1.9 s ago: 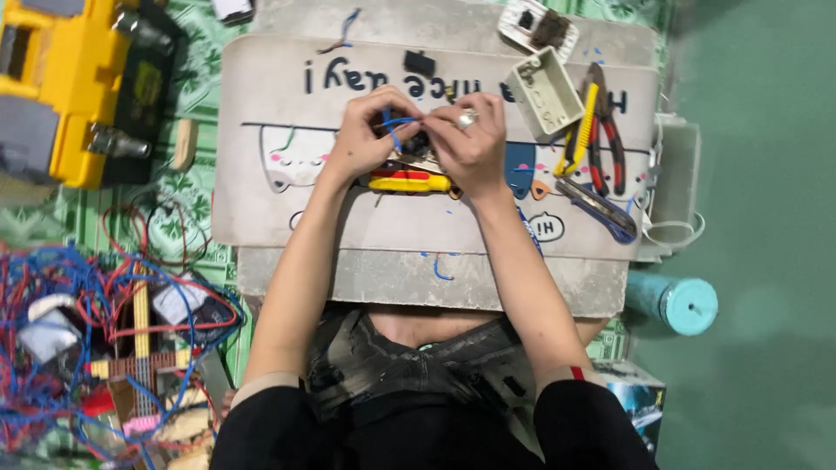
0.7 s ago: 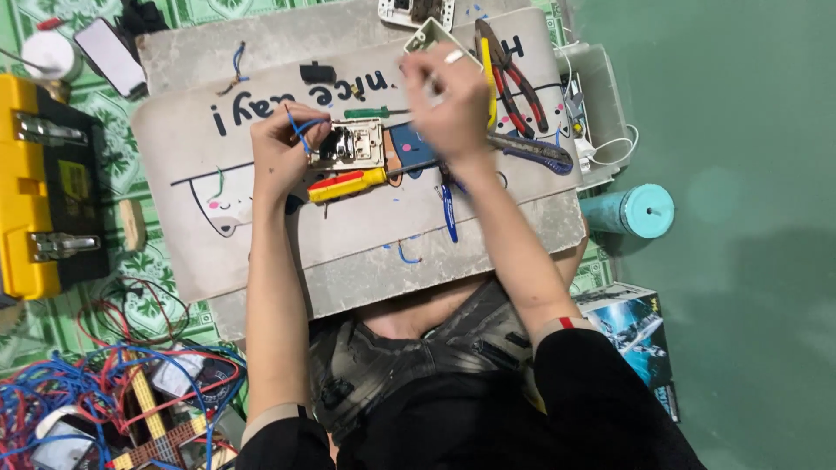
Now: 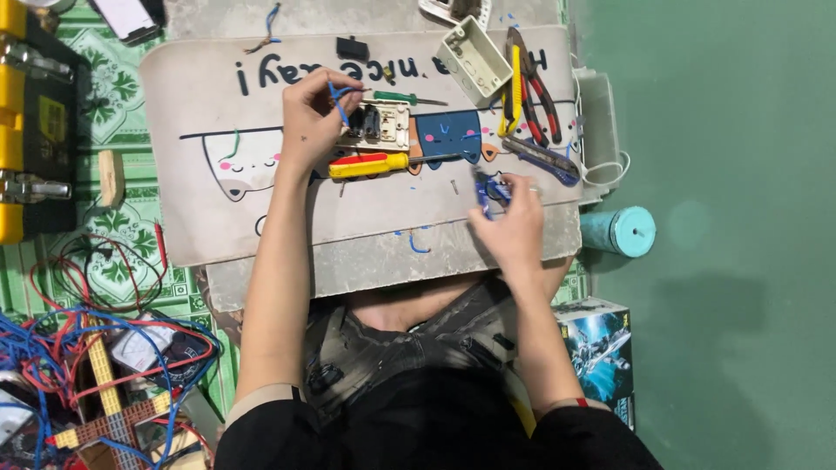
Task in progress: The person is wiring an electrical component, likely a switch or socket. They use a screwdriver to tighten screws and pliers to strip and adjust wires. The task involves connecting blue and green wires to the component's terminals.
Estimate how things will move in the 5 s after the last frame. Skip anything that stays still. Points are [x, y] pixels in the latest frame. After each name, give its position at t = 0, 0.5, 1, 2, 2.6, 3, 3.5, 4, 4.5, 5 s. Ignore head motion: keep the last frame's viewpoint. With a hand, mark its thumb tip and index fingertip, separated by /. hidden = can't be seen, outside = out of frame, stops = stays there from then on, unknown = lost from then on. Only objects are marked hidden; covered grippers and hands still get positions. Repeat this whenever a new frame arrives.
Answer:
short blue wire: [337, 97] [330, 103] [319, 101] [327, 103] [327, 102] [328, 97] stops
blue-handled cutting pliers: [487, 191] [379, 90] [371, 95] [370, 98] [373, 98] [367, 102] [371, 94] stops
right hand: [479, 210]/[507, 176] [389, 90]/[382, 71] [377, 112]/[379, 79] [382, 116]/[382, 92] [387, 118]/[388, 94] [386, 112]/[388, 89] [387, 100]/[383, 86] stops

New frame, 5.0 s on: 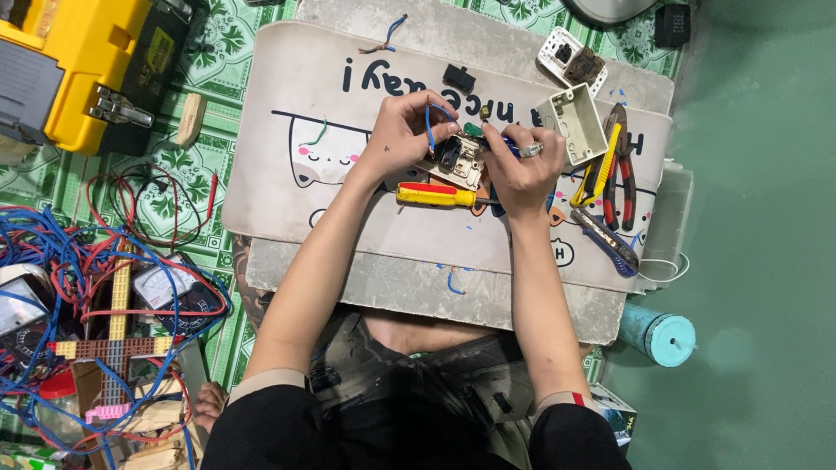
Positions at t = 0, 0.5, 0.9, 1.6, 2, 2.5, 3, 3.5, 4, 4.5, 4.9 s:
short blue wire: [430, 114] [430, 113] [427, 119] [430, 129] [434, 130] [436, 123] [448, 134] [452, 142] [446, 158] [441, 174] [441, 166]
blue-handled cutting pliers: [499, 148] [497, 150] [490, 161] [482, 180] [486, 184] [504, 180] [506, 140] [510, 141] [503, 133] [493, 143] [498, 143]
left hand: [455, 128]/[457, 117] [456, 129]/[458, 118] [458, 129]/[456, 118] [461, 130]/[453, 126] [461, 133]/[455, 131] [462, 128]/[457, 114] [464, 136]/[470, 131] [454, 140]/[473, 131] [450, 145]/[461, 137] stops
right hand: [482, 129]/[484, 126] [496, 128]/[485, 125] [474, 147]/[476, 127] [477, 153]/[461, 170] [484, 153]/[463, 170] [509, 157]/[483, 152] [495, 133]/[505, 116] [496, 140]/[506, 118] [494, 138]/[504, 114] [484, 136]/[498, 117] [490, 133]/[500, 120]

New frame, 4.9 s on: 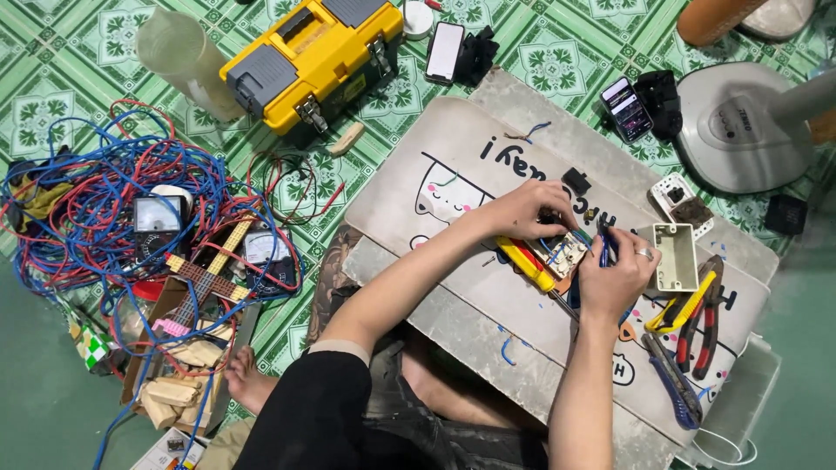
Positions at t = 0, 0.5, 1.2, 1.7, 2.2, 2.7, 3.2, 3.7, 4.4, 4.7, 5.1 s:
white electrical socket plate with black module: [558, 245] [561, 242] [565, 234] [556, 221] [557, 221] [557, 222] [563, 218] [567, 223] [562, 227] stops
short blue wire: [546, 245] [553, 240] [563, 232] [554, 218] [556, 217] [547, 215] [523, 205] [515, 202] stops
blue-handled cutting pliers: [606, 243] [632, 242] [654, 228] [663, 221] stops
green-handled screwdriver: [583, 236] [583, 236] [583, 236] [583, 236] [604, 224] [626, 229] [629, 242] [631, 246] [628, 243] stops
left hand: [563, 229]/[572, 228] [571, 230]/[574, 226] [568, 221]/[582, 219] [556, 205]/[568, 203] [560, 204]/[568, 204] [556, 202]/[568, 203] [561, 200]/[569, 196] stops
right hand: [597, 238]/[611, 230] [613, 229]/[616, 231] [628, 234]/[627, 227] [545, 250]/[561, 260] [608, 234]/[613, 232] [612, 229]/[643, 220] [612, 237]/[644, 235] [617, 237]/[647, 241] [613, 237]/[646, 237] [612, 240]/[649, 234] [611, 240]/[643, 238]

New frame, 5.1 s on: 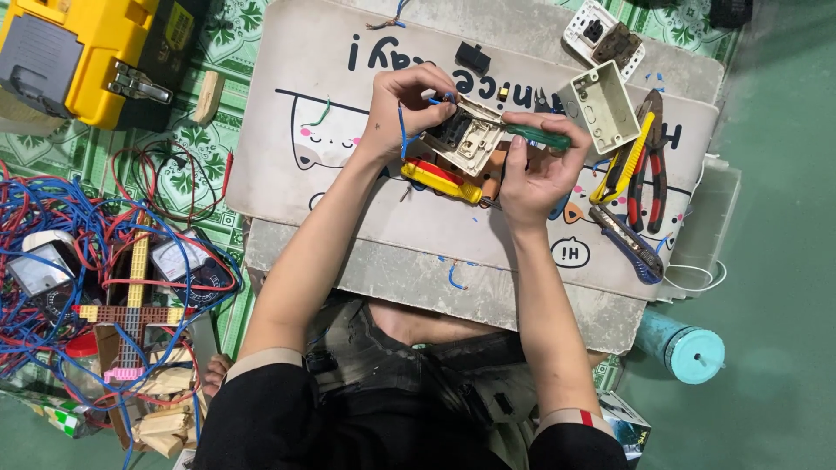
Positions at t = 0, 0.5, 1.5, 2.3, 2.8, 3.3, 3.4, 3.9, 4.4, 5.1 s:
white electrical socket plate with black module: [461, 134] [465, 133] [473, 133] [470, 144] [466, 151] [455, 127] stops
short blue wire: [402, 124] [412, 122] [437, 119] [442, 149] [446, 157] [463, 119] stops
green-handled screwdriver: [532, 134] [534, 134] [534, 126] [516, 135] [509, 141] [511, 132] [520, 129] [511, 133] [504, 133] [517, 123]
clear plastic bag: hidden hidden hidden hidden hidden [150, 90] [246, 206] [138, 281] [193, 241] [190, 203]
left hand: [453, 113]/[452, 100] [457, 111]/[459, 100] [456, 115]/[458, 103] [460, 128]/[467, 123] [452, 129]/[459, 119] [202, 62]/[161, 13] [200, 98]/[161, 60] [105, 240]/[97, 227] [169, 246]/[191, 239] [142, 171]/[134, 154]
right hand: [518, 138]/[547, 127] [522, 138]/[547, 131] [525, 118]/[548, 106] [532, 110]/[530, 116] [530, 145]/[516, 127] [529, 143]/[519, 122] [536, 143]/[523, 124] [531, 139]/[517, 120] [525, 141]/[512, 124] [531, 132]/[523, 118]

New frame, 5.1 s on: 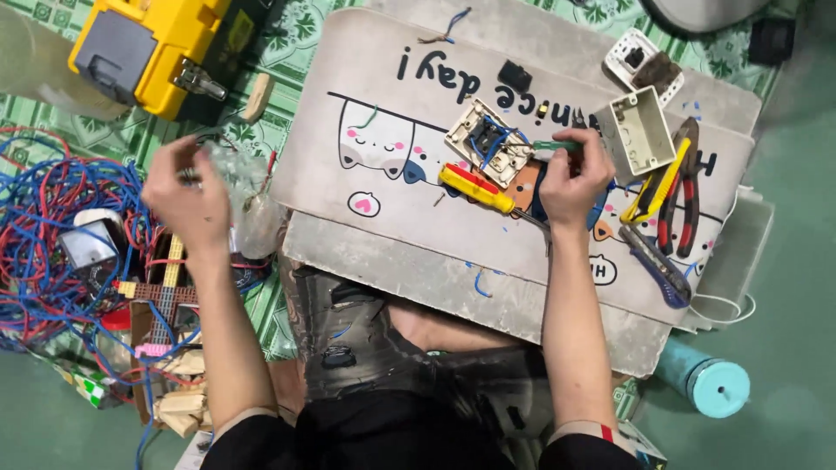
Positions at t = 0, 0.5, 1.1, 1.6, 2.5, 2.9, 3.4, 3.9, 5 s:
white electrical socket plate with black module: [489, 142] [498, 145] [495, 151] [508, 143] [508, 142] [508, 141] [506, 137] stops
short blue wire: [496, 136] [500, 134] [493, 137] [462, 127] [458, 125] [458, 123] [463, 119] [462, 117] [479, 98]
green-handled screwdriver: [553, 145] [562, 145] [573, 144] stops
left hand: [206, 159]/[202, 144] [475, 156]/[512, 107] [477, 164]/[516, 116] [498, 161]/[522, 113] [505, 154]/[522, 113] [505, 155]/[521, 116] [506, 151]/[521, 110] stops
right hand: [564, 154]/[557, 141] [572, 152]/[566, 143] [582, 154]/[578, 142] [581, 161]/[581, 151] [587, 151]/[582, 146] [590, 149]/[582, 144] [579, 142]/[574, 138] [586, 138]/[581, 136] [574, 138]/[569, 137]

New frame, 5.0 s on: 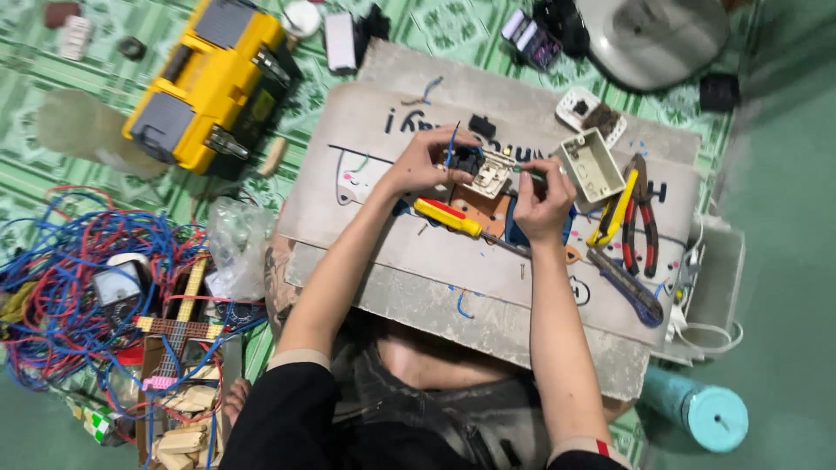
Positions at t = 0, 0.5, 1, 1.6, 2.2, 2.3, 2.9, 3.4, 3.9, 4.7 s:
short blue wire: [453, 144] [461, 154] [459, 145] [474, 155] [448, 153] [447, 153] [453, 157] [452, 163] [448, 150] [444, 148]
green-handled screwdriver: [529, 171] [538, 177] [537, 189] [533, 181] [536, 175] [534, 173] [530, 170] [530, 176] [530, 174] [526, 167]
right hand: [528, 167]/[523, 166] [530, 176]/[528, 173] [536, 192]/[530, 181] [533, 188]/[529, 177] [542, 181]/[536, 170] [541, 181]/[535, 169] [530, 174]/[529, 169] [533, 179]/[531, 174] [524, 178]/[531, 169] [534, 162]/[532, 170]

